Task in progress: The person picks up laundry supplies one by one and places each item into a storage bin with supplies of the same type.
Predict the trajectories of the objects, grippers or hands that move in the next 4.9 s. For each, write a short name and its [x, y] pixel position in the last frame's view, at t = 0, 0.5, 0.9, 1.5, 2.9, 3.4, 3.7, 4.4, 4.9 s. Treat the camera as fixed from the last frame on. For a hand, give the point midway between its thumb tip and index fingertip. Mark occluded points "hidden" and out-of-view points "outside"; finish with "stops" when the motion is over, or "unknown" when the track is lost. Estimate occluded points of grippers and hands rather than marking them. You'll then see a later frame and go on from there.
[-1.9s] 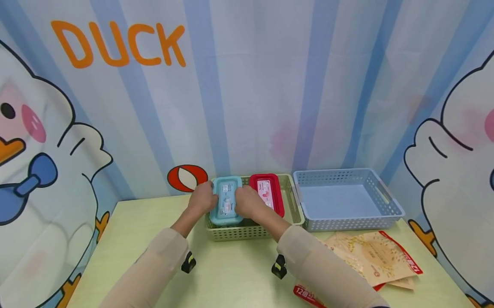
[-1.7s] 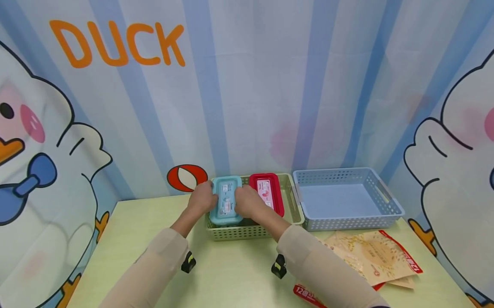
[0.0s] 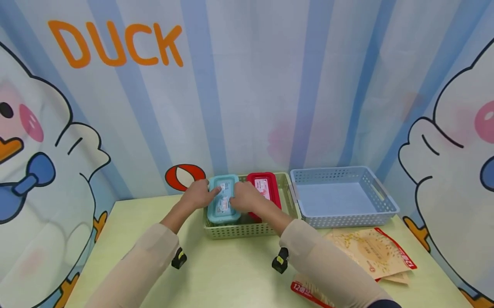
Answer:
left hand: [217, 186] [222, 183] [230, 183] [231, 183] [256, 200] [265, 207] [275, 217] [300, 240] [308, 239]
right hand: [233, 196] [239, 181] [249, 182] [264, 178] [284, 186] [292, 196] [299, 202] [310, 221] [320, 235]

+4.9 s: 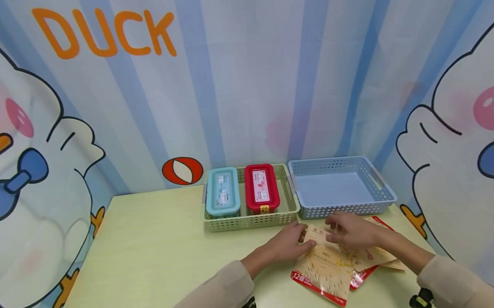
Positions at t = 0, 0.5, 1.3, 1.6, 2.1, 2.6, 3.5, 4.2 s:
beige pouch with red strip: [326, 265] [326, 265] [325, 264] [324, 265] [324, 264] [323, 263] [322, 251] [311, 221]
left hand: [306, 230] [303, 229] [302, 228] [302, 229] [302, 227] [303, 228] [304, 221] [292, 197]
right hand: [318, 226] [319, 231] [318, 231] [317, 229] [316, 228] [319, 226] [316, 217] [319, 194]

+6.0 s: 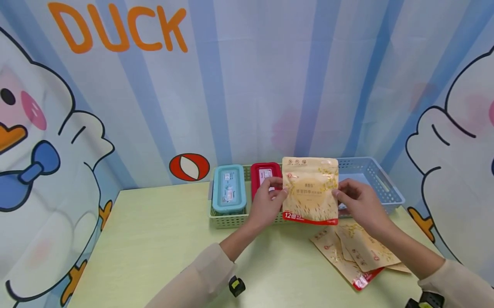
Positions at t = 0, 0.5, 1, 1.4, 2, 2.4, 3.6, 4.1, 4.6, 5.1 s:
beige pouch with red strip: [310, 191] [310, 188] [311, 187] [309, 184] [313, 173] [315, 171] [325, 177] [328, 181] [330, 186] [330, 188]
left hand: [283, 182] [283, 183] [284, 184] [285, 182] [288, 173] [292, 172] [305, 169] [309, 169] [312, 171] [317, 174]
right hand: [326, 188] [326, 184] [325, 181] [324, 179] [329, 164] [332, 162] [339, 167] [340, 169] [340, 172] [339, 174]

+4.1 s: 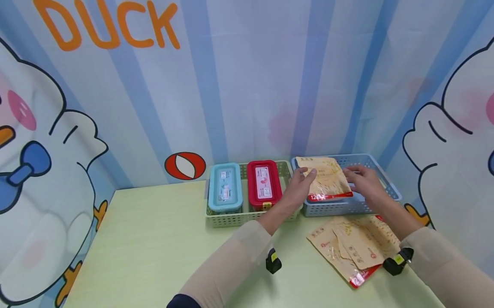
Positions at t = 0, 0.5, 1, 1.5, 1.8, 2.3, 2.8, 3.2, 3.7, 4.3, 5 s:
beige pouch with red strip: [325, 179] [326, 183] [327, 185] [327, 186] [327, 189] [328, 191] [329, 193] [328, 194] [326, 194] [326, 195] [320, 194]
right hand: [336, 167] [337, 170] [336, 171] [335, 172] [334, 172] [334, 173] [332, 173] [328, 175] [323, 179] stops

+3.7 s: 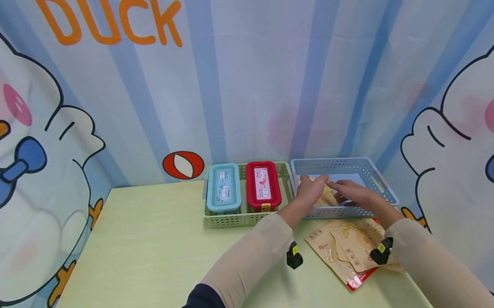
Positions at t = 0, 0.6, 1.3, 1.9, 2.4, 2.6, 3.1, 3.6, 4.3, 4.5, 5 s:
left hand: [310, 173] [310, 174] [311, 173] [318, 177] [321, 194] [319, 197] [328, 217] [327, 235] [334, 240] stops
right hand: [322, 181] [322, 181] [321, 181] [321, 183] [323, 190] [324, 195] [327, 211] [337, 230] [341, 250] stops

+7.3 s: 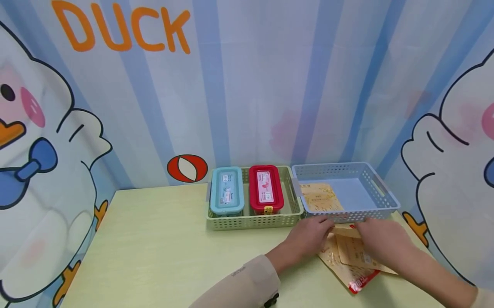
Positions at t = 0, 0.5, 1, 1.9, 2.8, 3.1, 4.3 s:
beige pouch with red strip: [346, 230] [347, 221] [348, 221] [346, 213] [338, 196] [334, 187] [325, 177]
left hand: [326, 224] [322, 211] [320, 202] [317, 195] [311, 190] [309, 185] [295, 177]
right hand: [350, 228] [352, 216] [350, 207] [353, 203] [354, 186] [353, 182] [343, 179]

